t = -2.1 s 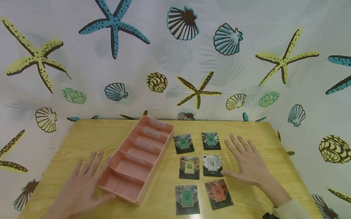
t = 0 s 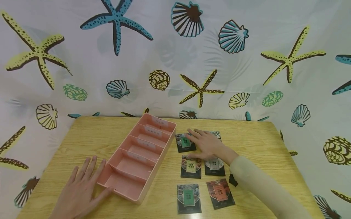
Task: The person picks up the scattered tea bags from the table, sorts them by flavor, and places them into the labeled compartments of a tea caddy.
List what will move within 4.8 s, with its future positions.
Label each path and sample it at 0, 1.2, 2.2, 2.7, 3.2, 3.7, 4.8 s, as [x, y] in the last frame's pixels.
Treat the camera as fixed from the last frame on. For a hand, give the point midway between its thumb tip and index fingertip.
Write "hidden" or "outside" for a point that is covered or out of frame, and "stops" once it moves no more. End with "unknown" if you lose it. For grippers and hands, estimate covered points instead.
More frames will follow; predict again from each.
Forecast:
black tea bag with green label: [185, 142] [186, 143] [188, 143] [189, 145] [190, 147] [187, 145] [167, 154]
right hand: [176, 141] [171, 138] [173, 136] [174, 136] [175, 138] [175, 137] [161, 144]

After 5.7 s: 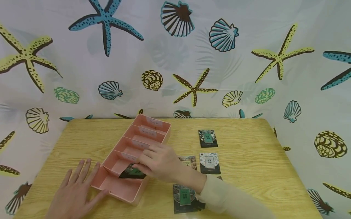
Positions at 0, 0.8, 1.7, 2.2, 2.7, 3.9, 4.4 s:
black tea bag with green label: [133, 172] [125, 184] [124, 186] [126, 182] stops
right hand: [131, 158] [120, 170] [121, 170] [121, 171] [130, 169] [165, 160] [171, 159]

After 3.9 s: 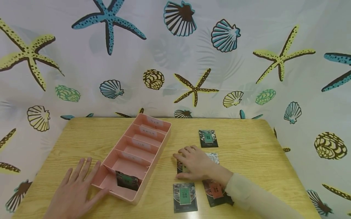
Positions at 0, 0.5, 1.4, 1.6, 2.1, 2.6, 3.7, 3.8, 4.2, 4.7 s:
black tea bag with yellow label: [185, 168] [187, 166] [188, 165] [188, 164] [189, 164] [187, 154] [179, 132] [178, 130] [174, 122] [166, 118]
right hand: [165, 159] [171, 158] [174, 156] [174, 155] [176, 151] [176, 145] [171, 126] [171, 124] [167, 117] [159, 112]

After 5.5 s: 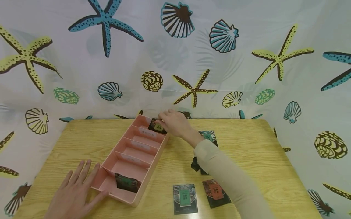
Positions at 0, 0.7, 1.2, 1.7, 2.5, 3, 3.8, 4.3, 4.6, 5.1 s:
right hand: [151, 121] [150, 125] [155, 124] [165, 125] [183, 130] [189, 132] [191, 134] [192, 133] [192, 132] [193, 130]

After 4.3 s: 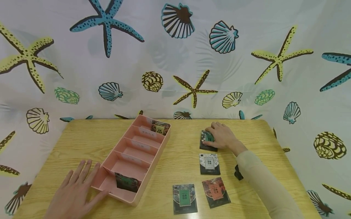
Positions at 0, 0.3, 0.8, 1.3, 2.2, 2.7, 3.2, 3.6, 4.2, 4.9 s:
black floral tea bag with teal label: [209, 140] [209, 140] [209, 141] [209, 139] [201, 137] [194, 137] [183, 136] [171, 134] [157, 131] [150, 139]
right hand: [192, 133] [192, 132] [193, 130] [194, 129] [189, 126] [184, 126] [173, 126] [162, 124] [150, 121] [142, 131]

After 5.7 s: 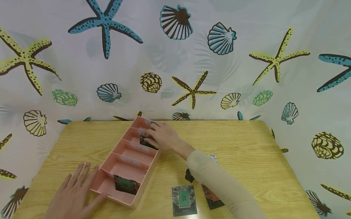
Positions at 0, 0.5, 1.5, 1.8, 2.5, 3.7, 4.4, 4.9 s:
black tea bag with green label: [184, 200] [184, 200] [184, 200] [184, 200] [184, 200] [185, 200] [183, 197] [172, 191]
right hand: [141, 135] [146, 134] [158, 154] [159, 164] [165, 182] [168, 189] [167, 181] [158, 178]

